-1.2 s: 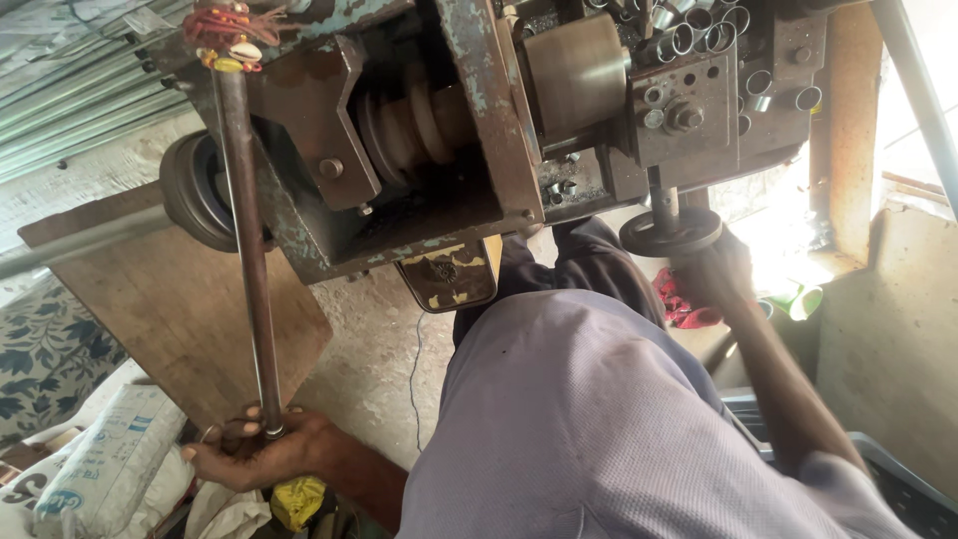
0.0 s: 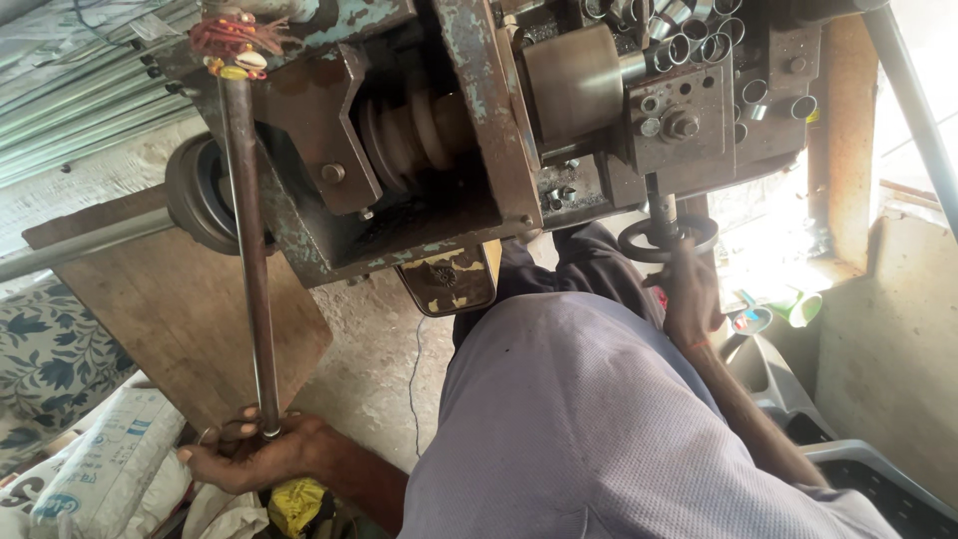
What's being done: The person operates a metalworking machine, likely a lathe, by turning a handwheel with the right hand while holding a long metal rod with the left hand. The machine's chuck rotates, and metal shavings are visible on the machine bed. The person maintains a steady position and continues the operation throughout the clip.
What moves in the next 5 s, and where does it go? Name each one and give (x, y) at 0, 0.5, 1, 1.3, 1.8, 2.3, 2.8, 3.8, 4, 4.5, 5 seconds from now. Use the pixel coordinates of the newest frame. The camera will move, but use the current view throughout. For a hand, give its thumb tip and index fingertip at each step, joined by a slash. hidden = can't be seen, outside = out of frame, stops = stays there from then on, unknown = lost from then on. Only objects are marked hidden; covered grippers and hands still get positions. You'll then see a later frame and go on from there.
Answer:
left hand: (179, 454)/(222, 439) (187, 460)/(216, 432) (181, 455)/(215, 436) (204, 462)/(227, 433) (177, 456)/(220, 440) (182, 455)/(220, 438) (187, 452)/(226, 437) (179, 455)/(220, 436) (182, 456)/(222, 440) (186, 454)/(224, 434) (189, 451)/(224, 435)
right hand: (689, 239)/(660, 264) (728, 229)/(681, 255) (683, 276)/(679, 267) (654, 243)/(651, 230) (686, 240)/(681, 227) (717, 237)/(671, 254) (692, 242)/(667, 258) (624, 264)/(628, 259) (673, 259)/(669, 245) (708, 233)/(693, 237) (638, 255)/(642, 262)

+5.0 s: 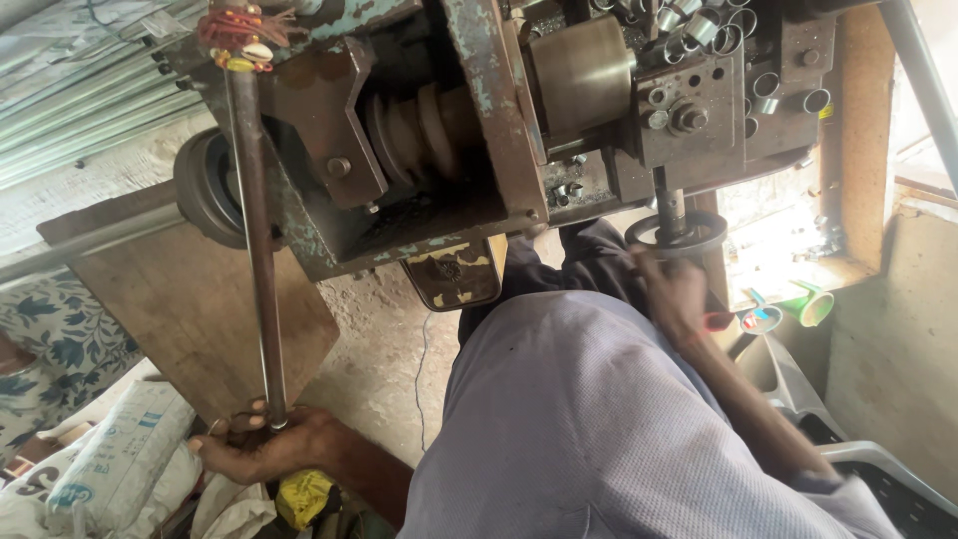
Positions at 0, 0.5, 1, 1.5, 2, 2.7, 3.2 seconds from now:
left hand: (193, 444)/(227, 429) (193, 448)/(222, 424) (187, 449)/(231, 434) (189, 447)/(225, 428) (189, 455)/(227, 433) (259, 410)/(212, 448) (184, 454)/(232, 435)
right hand: (642, 254)/(646, 261) (639, 274)/(643, 274) (649, 271)/(648, 263) (694, 241)/(667, 264) (733, 229)/(688, 259) (627, 252)/(632, 250) (681, 253)/(678, 231)

